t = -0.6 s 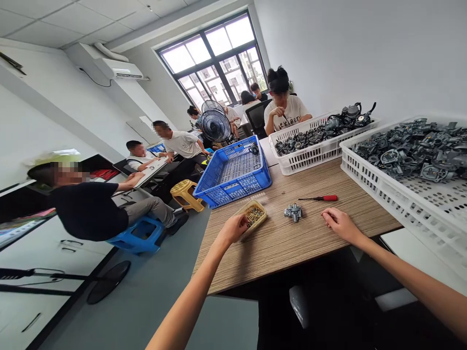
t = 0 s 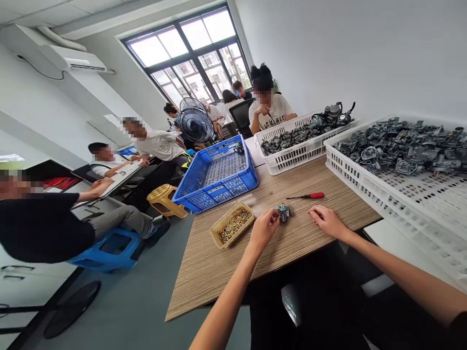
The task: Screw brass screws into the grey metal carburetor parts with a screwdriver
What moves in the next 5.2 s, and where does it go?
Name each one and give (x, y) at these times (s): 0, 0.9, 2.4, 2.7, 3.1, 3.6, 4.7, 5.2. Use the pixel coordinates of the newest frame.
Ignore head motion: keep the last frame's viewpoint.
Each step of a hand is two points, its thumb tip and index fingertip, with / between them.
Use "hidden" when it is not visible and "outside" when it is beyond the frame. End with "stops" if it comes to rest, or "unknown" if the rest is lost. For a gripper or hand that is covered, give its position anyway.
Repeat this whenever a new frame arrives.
grey metal carburetor part: (283, 212) (283, 212) (275, 210) (273, 209) (274, 209) (275, 210) (272, 211) (270, 211)
red-handled screwdriver: (309, 196) (309, 196) hidden (302, 206) (300, 209) (299, 213) stops
left hand: (278, 217)/(279, 218) (280, 215)/(281, 215) (279, 211)/(274, 203) (276, 209)/(270, 202) (277, 210)/(272, 203) (277, 212)/(272, 203) (276, 215)/(269, 202) (274, 214)/(267, 202)

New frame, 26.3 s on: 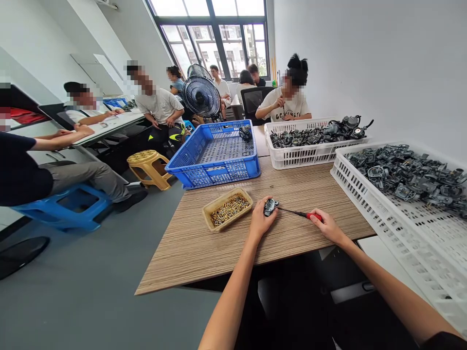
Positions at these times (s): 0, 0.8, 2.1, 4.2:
grey metal carburetor part: (270, 207) (269, 206) (281, 213) (428, 174)
red-handled screwdriver: (304, 215) (308, 212) (301, 204) (301, 204)
left hand: (275, 209)/(273, 198) (274, 206)/(271, 198) (271, 205)/(275, 205) (244, 237)/(251, 245)
right hand: (309, 214)/(310, 221) (313, 212)/(314, 218) (277, 225)/(283, 208) (406, 175)/(417, 171)

